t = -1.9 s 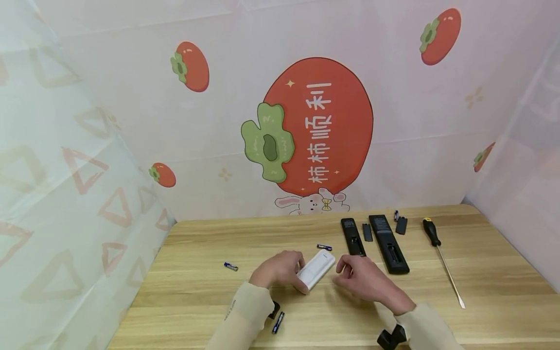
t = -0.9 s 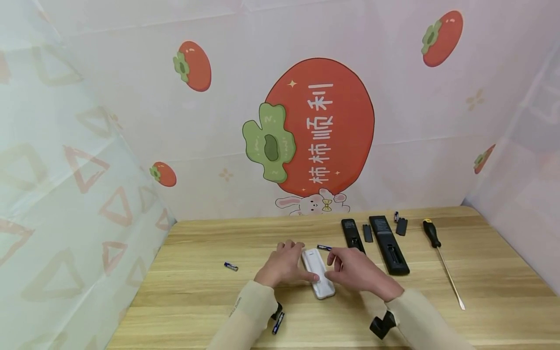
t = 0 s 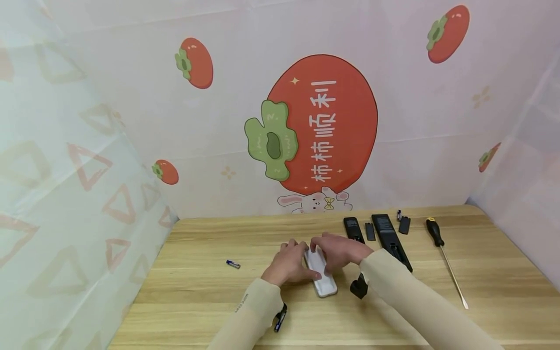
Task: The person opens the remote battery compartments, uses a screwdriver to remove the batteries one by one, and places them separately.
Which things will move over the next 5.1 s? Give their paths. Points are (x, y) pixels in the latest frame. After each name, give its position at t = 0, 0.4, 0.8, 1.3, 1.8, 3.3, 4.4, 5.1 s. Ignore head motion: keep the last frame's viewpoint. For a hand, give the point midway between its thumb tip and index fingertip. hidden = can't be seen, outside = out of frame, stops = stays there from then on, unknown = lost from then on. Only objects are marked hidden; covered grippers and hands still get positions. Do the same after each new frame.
white battery cover: (318, 262) (317, 262) (317, 263) (318, 261) (339, 263) (362, 293) stops
right hand: (315, 265) (315, 266) (315, 266) (314, 260) (333, 258) (363, 262) unknown

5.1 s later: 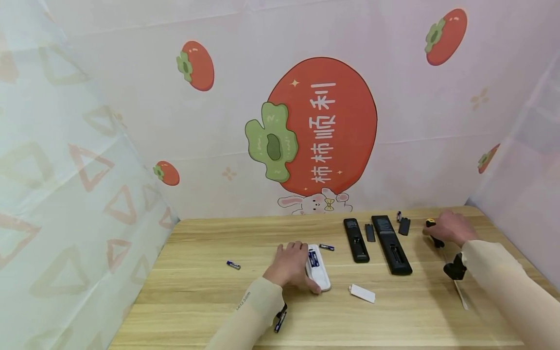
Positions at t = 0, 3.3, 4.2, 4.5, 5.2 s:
screwdriver with black and yellow handle: (442, 252) (443, 250) (394, 232) (391, 219) (387, 211)
right hand: (430, 233) (433, 234) (395, 206) (397, 201) (398, 194)

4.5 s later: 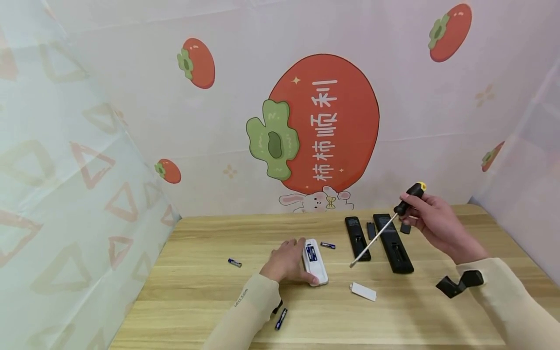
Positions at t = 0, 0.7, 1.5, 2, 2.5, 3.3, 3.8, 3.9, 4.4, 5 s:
screwdriver with black and yellow handle: (393, 218) (389, 210) (382, 211) (375, 215) (372, 215) (370, 216) (368, 216) (368, 216) (366, 217) (366, 220)
right hand: (399, 199) (400, 193) (393, 198) (384, 207) (383, 210) (379, 214) (379, 217) stops

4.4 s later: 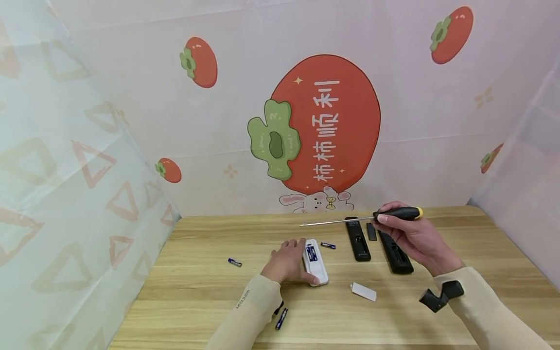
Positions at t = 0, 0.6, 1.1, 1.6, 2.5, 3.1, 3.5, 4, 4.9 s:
screwdriver with black and yellow handle: (367, 218) (367, 220) (367, 220) (368, 220) (371, 219) (367, 222) (354, 222) (341, 226) (337, 229)
right hand: (379, 217) (378, 219) (379, 218) (379, 217) (377, 212) (368, 213) (355, 213) (337, 217) (332, 220)

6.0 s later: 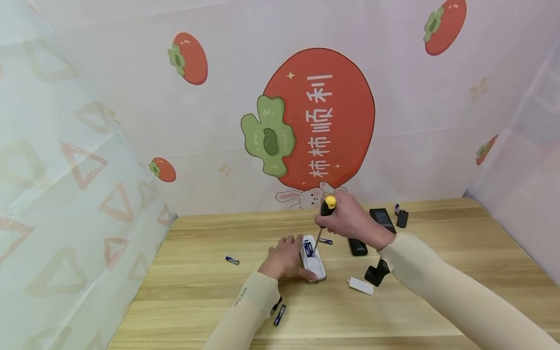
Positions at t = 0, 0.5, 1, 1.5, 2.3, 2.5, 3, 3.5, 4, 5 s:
screwdriver with black and yellow handle: (322, 227) (310, 222) (307, 219) (303, 217) (308, 227) (314, 229) (321, 232) (326, 232) (331, 225) (325, 224)
right hand: (316, 220) (300, 214) (295, 210) (291, 210) (296, 223) (306, 225) (315, 229) (319, 229) (326, 220) (317, 220)

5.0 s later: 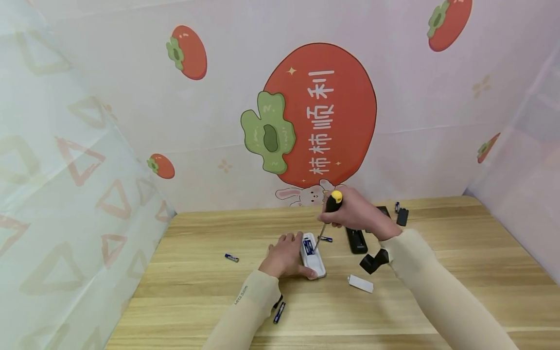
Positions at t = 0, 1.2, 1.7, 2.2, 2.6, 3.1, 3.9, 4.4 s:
screwdriver with black and yellow handle: (326, 223) (314, 229) (313, 229) (311, 225) (306, 226) (307, 220) (303, 216) (309, 216)
right hand: (317, 218) (305, 228) (305, 225) (303, 215) (298, 223) (295, 215) (291, 210) (300, 209)

